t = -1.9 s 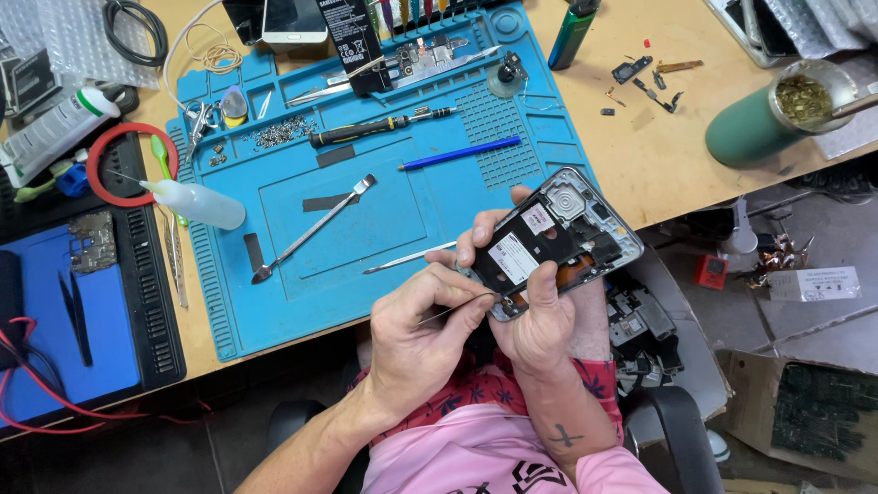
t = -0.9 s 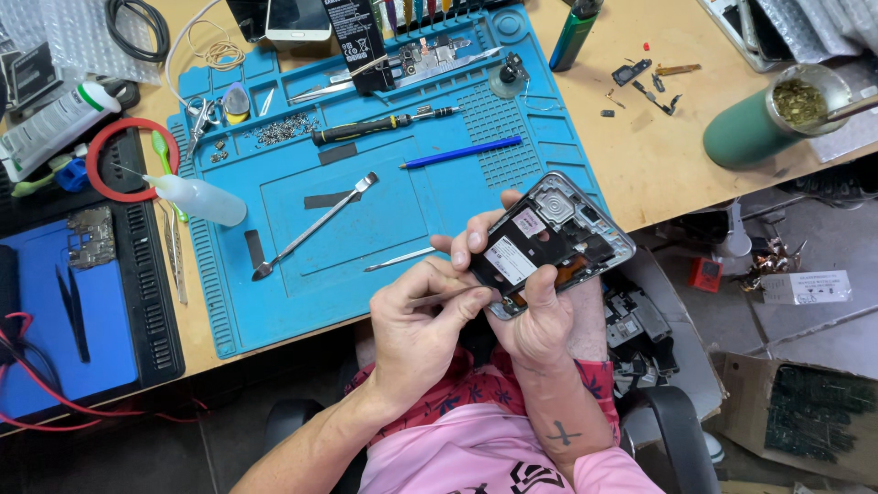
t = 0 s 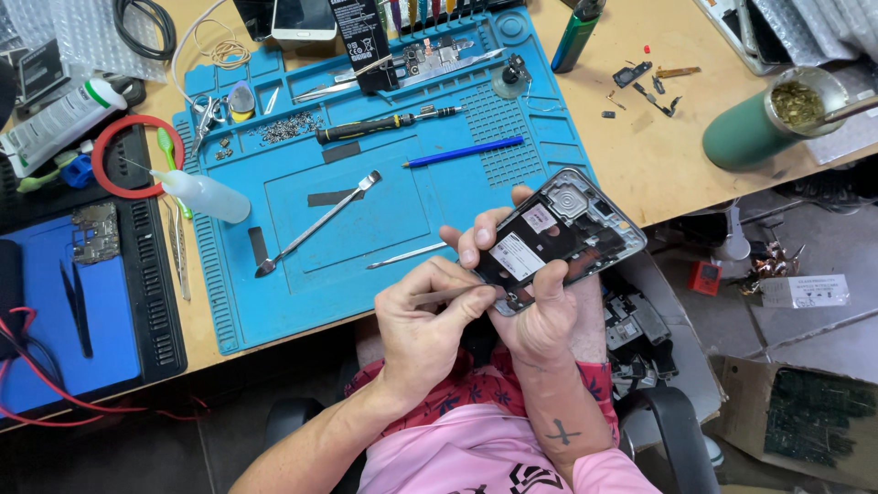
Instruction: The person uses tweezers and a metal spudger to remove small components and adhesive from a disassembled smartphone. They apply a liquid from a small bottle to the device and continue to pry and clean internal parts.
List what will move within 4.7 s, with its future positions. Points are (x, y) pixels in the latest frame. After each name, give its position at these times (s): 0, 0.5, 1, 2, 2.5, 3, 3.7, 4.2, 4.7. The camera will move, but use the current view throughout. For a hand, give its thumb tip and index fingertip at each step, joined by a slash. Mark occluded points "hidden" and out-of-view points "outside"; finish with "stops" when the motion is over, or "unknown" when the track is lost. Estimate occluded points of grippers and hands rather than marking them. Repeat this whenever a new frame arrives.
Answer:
disassembled smartphone frame: (554, 243) (541, 237) (548, 231) (615, 236) (640, 326) outside outside outside outside
double-ended metal spudger: (320, 222) (320, 222) (320, 222) (316, 229) (328, 211) outside outside outside outside
flat silver metal pry tool: (442, 295) (452, 298) (436, 280) (398, 220) (399, 238) stops
left hand: (493, 289)/(477, 303) (500, 291)/(473, 303) (486, 280)/(472, 286) (380, 232)/(364, 225) (295, 238)/(292, 238) outside outside outside outside
right hand: (559, 270)/(520, 196) (544, 261)/(502, 194) (562, 255)/(525, 185) (639, 257)/(603, 179) (684, 359)/(632, 247) outside/(569, 480) outside outside outside

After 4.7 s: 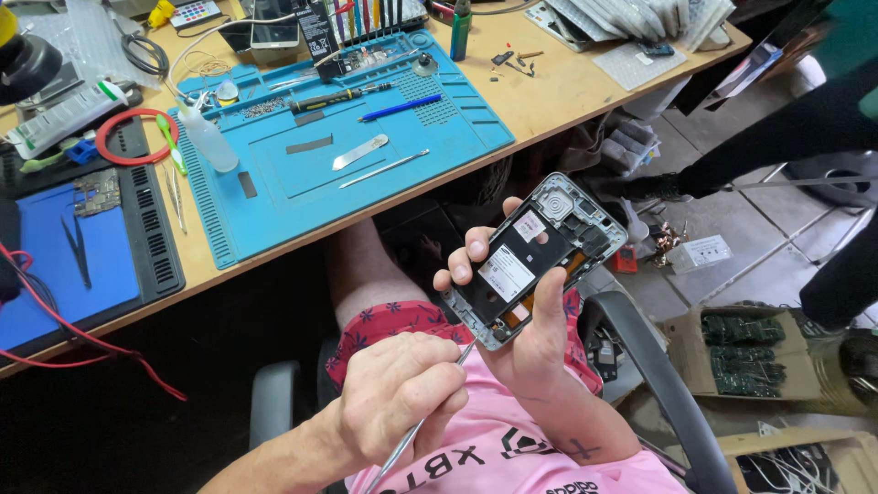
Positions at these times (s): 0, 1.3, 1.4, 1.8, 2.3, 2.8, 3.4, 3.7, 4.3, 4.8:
disassembled smartphone frame: (532, 261) (514, 252) (515, 252) (509, 248) (500, 248) (502, 247) (534, 143) (504, 103) (431, 143) (435, 128)
double-ended metal spudger: (416, 425) (385, 302) (391, 299) (405, 283) (418, 280) (391, 261) (386, 88) (379, 72) (318, 62) (332, 24)
left hand: (455, 397)/(458, 372) (412, 300)/(434, 310) (416, 297)/(434, 307) (427, 279)/(442, 289) (439, 275)/(449, 289) (404, 251)/(421, 265) (401, 99)/(406, 112) (400, 108)/(405, 106) (335, 113)/(351, 126) (358, 89)/(375, 111)
right hand: (557, 274)/(510, 208) (483, 270)/(485, 206) (482, 275)/(486, 207) (478, 264)/(482, 207) (469, 264)/(475, 204) (489, 254)/(471, 208) (524, 129)/(506, 111) (488, 90)/(507, 57) (419, 119)/(408, 104) (409, 119)/(409, 118)

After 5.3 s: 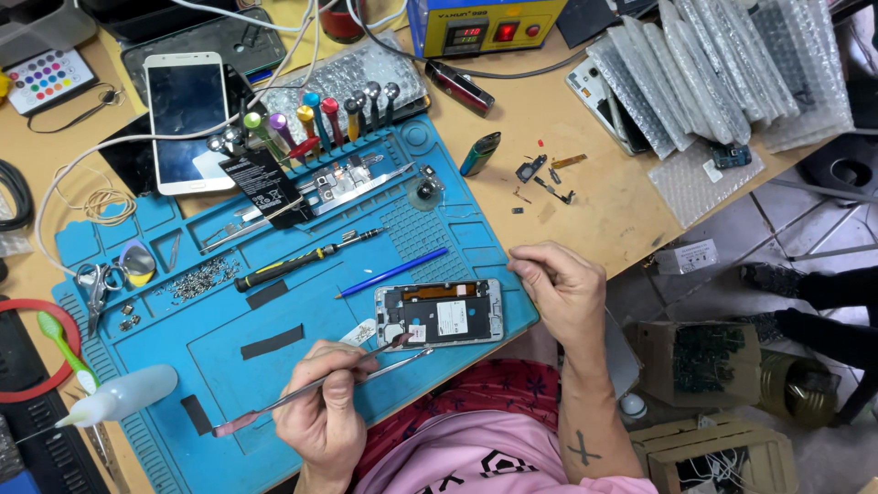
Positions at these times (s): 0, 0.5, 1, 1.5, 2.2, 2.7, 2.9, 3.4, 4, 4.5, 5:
double-ended metal spudger: (309, 387) (309, 378) (307, 384) (304, 390) (305, 390) (308, 392) (304, 392) (265, 433) (259, 426) (313, 448) (348, 407)
left hand: (341, 374)/(359, 358) (340, 365)/(354, 351) (344, 363)/(354, 351) (343, 371)/(353, 354) (344, 370)/(355, 356) (343, 372)/(355, 358) (342, 374)/(352, 359) (292, 419)/(309, 401) (287, 410)/(304, 390) (359, 397)/(359, 384) (364, 391)/(353, 386)
right hand: (516, 259)/(509, 256) (526, 250)/(521, 257) (553, 241)/(547, 225) (555, 236)/(548, 236) (559, 238)/(556, 235) (543, 210)/(542, 208) (544, 217)/(546, 214) (541, 223)/(541, 220) (425, 356)/(443, 280) (445, 350)/(469, 261) (476, 333)/(504, 260)

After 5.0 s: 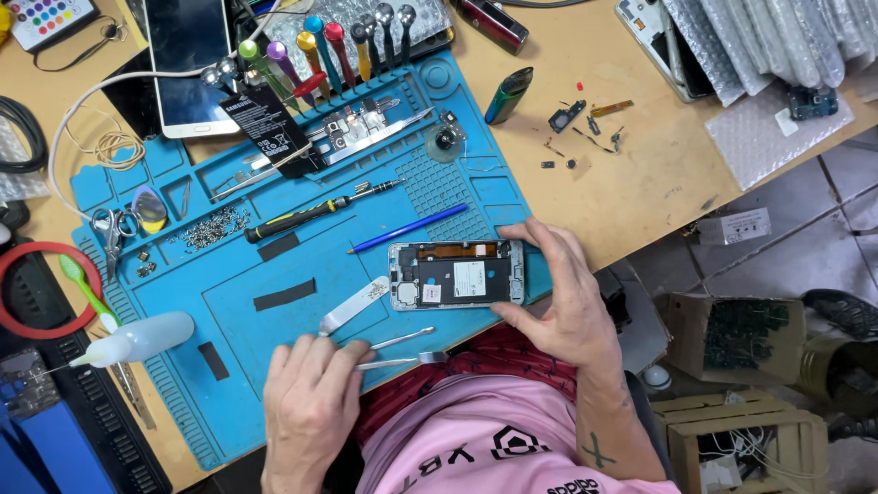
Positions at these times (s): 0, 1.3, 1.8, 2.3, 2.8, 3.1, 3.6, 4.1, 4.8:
disassembled smartphone frame: (457, 274) (456, 278) (455, 279) (453, 278) (440, 300) (443, 277) (440, 269) stops
double-ended metal spudger: (359, 366) (247, 395) (241, 395) (236, 388) (263, 376) (285, 409) (276, 424) (304, 431) (300, 438)
left hand: (375, 352)/(365, 346) (256, 395)/(286, 361) (254, 397)/(286, 362) (253, 396)/(292, 367) (268, 390)/(305, 373) (365, 396)/(356, 365) (325, 426)/(339, 373) (341, 410)/(350, 379) (336, 439)/(345, 389)
right hand: (494, 298)/(529, 221) (474, 320)/(524, 221) (468, 314)/(511, 224) (448, 320)/(462, 231) (422, 352)/(424, 223) (490, 271)/(367, 252) (464, 264)/(379, 239) (474, 258)/(392, 229) (492, 246)/(396, 227)

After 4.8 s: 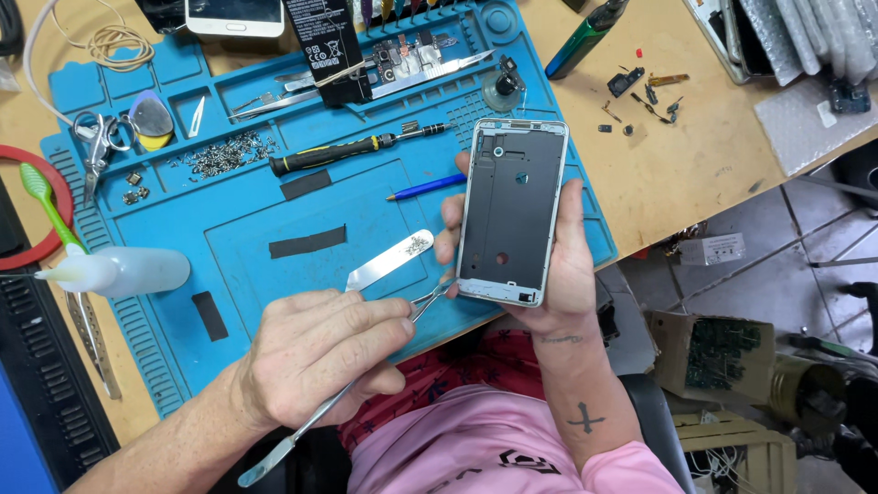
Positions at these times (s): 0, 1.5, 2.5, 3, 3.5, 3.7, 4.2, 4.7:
disassembled smartphone frame: (512, 211) (498, 227) (439, 278) (441, 273) (435, 280) (443, 270) (452, 278) (482, 257)
double-ended metal spudger: (351, 381) (321, 372) (340, 342) (348, 336) (345, 336) (341, 323) (346, 336) (365, 337)
left hand: (400, 383)/(405, 328) (356, 387)/(379, 327) (378, 329)/(386, 286) (377, 323)/(390, 283) (377, 316)/(394, 281) (377, 304)/(393, 274) (375, 328)/(405, 288) (397, 316)/(415, 285)
right hand: (577, 179)/(459, 159) (559, 193)/(453, 189) (502, 240)/(443, 192) (502, 243)/(441, 195) (496, 251)/(429, 197) (504, 220)/(440, 195) (458, 194)/(448, 204) (552, 179)/(545, 180)

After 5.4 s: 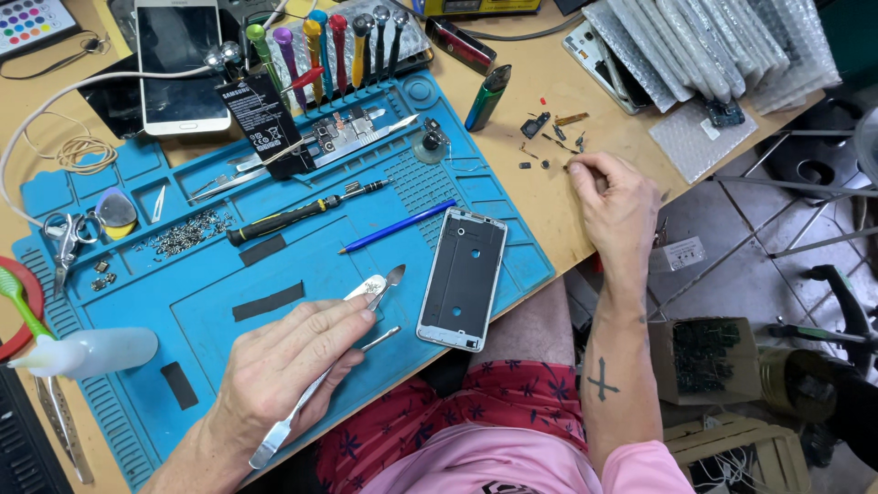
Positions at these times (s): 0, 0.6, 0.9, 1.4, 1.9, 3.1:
disassembled smartphone frame: (462, 280) (468, 278) (573, 262) (627, 260) (676, 310) (833, 449)
double-ended metal spudger: (329, 366) (321, 365) (310, 369) (322, 333) (216, 274) (478, 318)
left hand: (363, 347)/(372, 314) (356, 353)/(364, 313) (349, 356)/(355, 316) (338, 337)/(350, 305) (228, 329)/(258, 289) (501, 318)/(489, 292)
right hand: (574, 169)/(572, 173) (449, 360)/(458, 289) (568, 287)/(575, 275) (616, 298)/(619, 266) (684, 334)/(669, 313) (769, 476)/outside

